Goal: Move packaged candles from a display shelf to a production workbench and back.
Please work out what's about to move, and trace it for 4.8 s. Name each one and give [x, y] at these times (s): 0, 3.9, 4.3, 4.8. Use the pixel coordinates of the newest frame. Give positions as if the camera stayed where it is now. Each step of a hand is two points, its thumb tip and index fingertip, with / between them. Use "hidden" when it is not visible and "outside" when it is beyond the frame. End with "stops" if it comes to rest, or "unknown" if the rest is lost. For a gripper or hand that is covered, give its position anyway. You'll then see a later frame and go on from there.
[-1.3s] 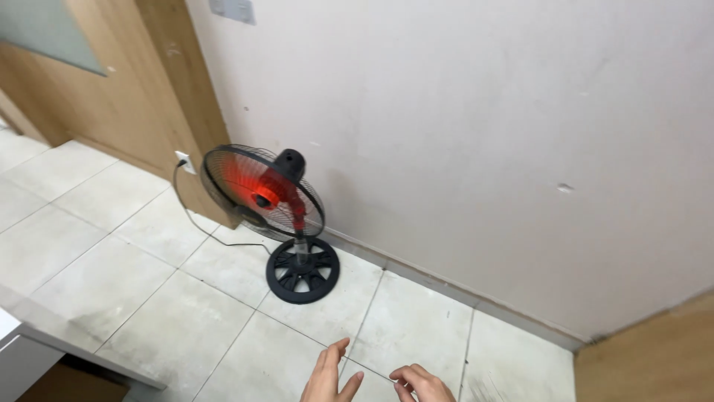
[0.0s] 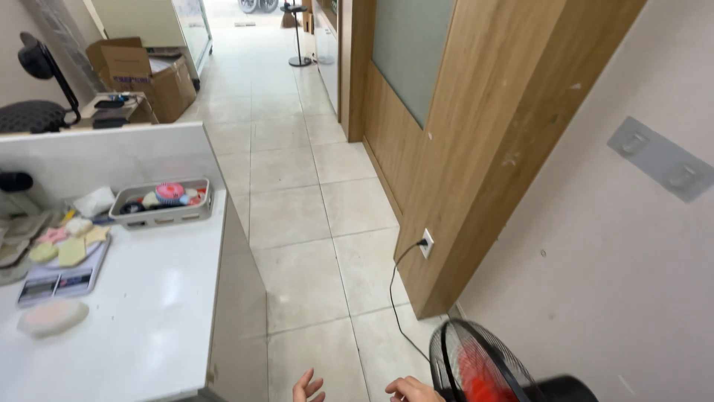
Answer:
green leaf-print candle gift box: hidden [350, 3] [350, 3] [350, 18]
left hand: [310, 380]/[309, 370] [287, 33]/[286, 33] [314, 23]/[314, 27] [322, 27]/[324, 30]
right hand: [395, 396]/[392, 390] [316, 16]/[316, 18] [340, 37]/[343, 41] [351, 48]/[357, 49]

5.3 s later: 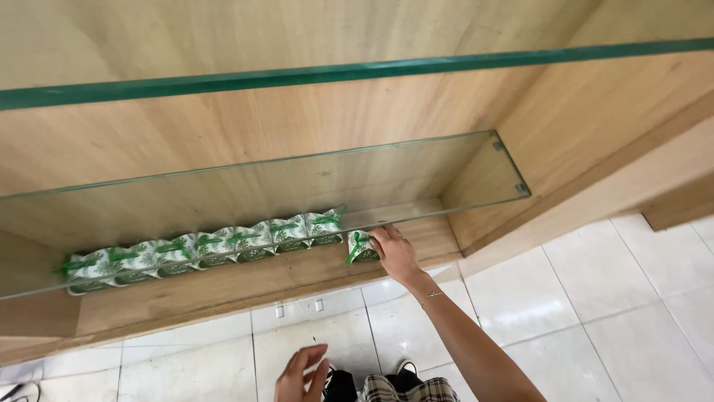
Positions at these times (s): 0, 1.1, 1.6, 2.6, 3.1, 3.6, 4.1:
green leaf-print candle gift box: [364, 247] outside outside outside outside outside outside
left hand: [325, 359]/[322, 347] outside outside/[631, 397] outside outside outside outside
right hand: [373, 240]/[373, 234] outside outside outside outside outside outside

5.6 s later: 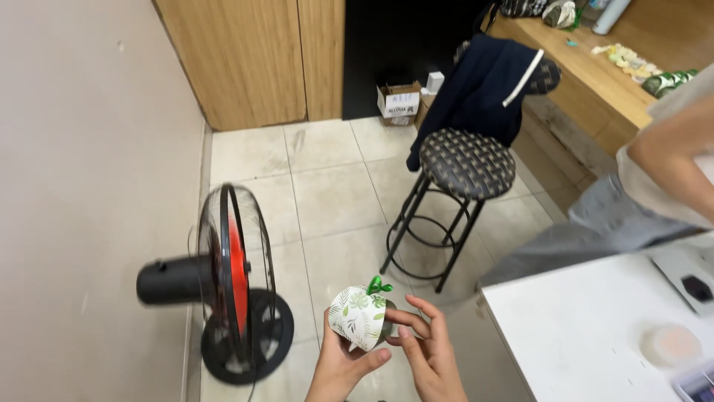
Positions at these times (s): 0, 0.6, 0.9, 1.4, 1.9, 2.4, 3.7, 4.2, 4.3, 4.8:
green leaf-print candle gift box: [360, 316] [341, 128] [338, 74] [351, 33] [393, 39] [448, 37] [648, 37] [710, 72] [709, 75] [702, 75]
left hand: [382, 348]/[352, 300] [332, 151]/[343, 156] [331, 101]/[342, 111] [354, 73]/[353, 60] [386, 79]/[396, 67] [427, 89]/[434, 85] [579, 96]/[605, 89] [543, 132]/[549, 129] [543, 133]/[547, 130] [550, 121]/[552, 117]
right hand: [403, 331]/[408, 299] [392, 151]/[390, 145] [375, 99]/[372, 97] [375, 62]/[369, 73] [407, 61]/[402, 68] [462, 33]/[457, 39] [640, 69]/[641, 68] [692, 102]/[695, 99] [691, 105]/[695, 102] [685, 104]/[688, 101]

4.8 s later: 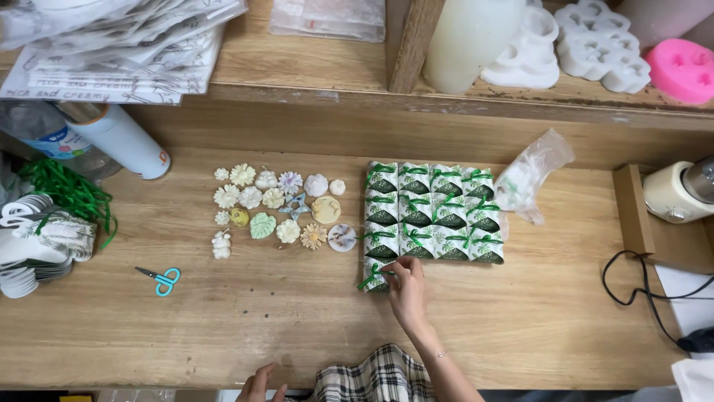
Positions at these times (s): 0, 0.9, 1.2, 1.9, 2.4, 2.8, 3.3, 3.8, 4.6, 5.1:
green leaf-print candle gift box: [378, 275] [315, 343] hidden hidden hidden hidden hidden hidden hidden hidden
left hand: [283, 384]/[271, 360] outside outside outside outside unknown
right hand: [388, 276]/[385, 270] [212, 375]/[199, 362] outside outside unknown

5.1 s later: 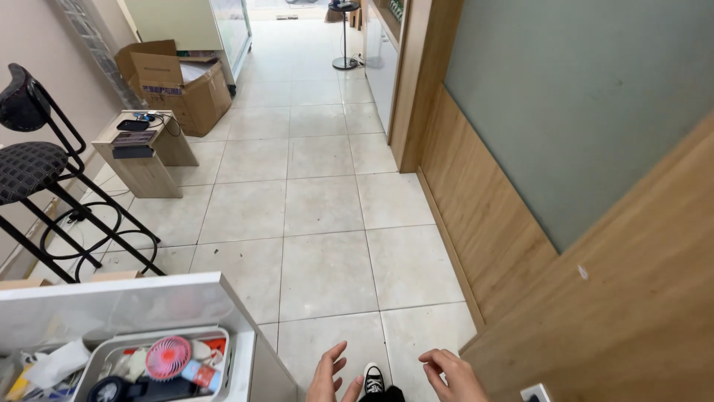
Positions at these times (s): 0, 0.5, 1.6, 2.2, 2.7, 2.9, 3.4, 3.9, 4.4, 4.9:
green leaf-print candle gift box: hidden hidden [399, 6] [399, 6] [399, 6] [399, 6] [399, 6] [397, 11] outside outside
left hand: [358, 373]/[340, 342] [322, 201]/[312, 190] [307, 89]/[304, 85] [323, 81]/[320, 78] [328, 37]/[331, 34] [334, 32]/[338, 31] [348, 30]/[351, 30] [359, 41]/[364, 39] [369, 9]/[381, 11] [355, 8]/[365, 23]
right hand: [425, 365]/[422, 357] [357, 182]/[355, 183] [343, 72]/[342, 74] [349, 59]/[349, 60] [347, 26]/[350, 31] [354, 16]/[357, 20] [387, 28]/[393, 30] [400, 25]/[404, 23] [390, 7]/[390, 10] outside

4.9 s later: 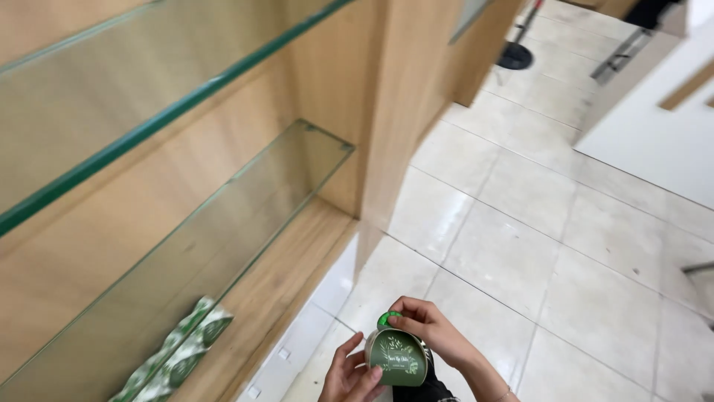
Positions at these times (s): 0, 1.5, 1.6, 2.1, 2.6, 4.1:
green leaf-print candle gift box: [395, 354] [500, 243] [503, 224] [547, 142] [569, 83] outside
left hand: [376, 368]/[360, 340] [468, 270]/[466, 260] [472, 252]/[470, 244] [515, 169]/[510, 159] [540, 111]/[531, 113] outside
right hand: [392, 319]/[391, 326] [505, 248]/[507, 236] [508, 232]/[511, 222] [552, 158]/[552, 157] [579, 84]/[577, 86] outside

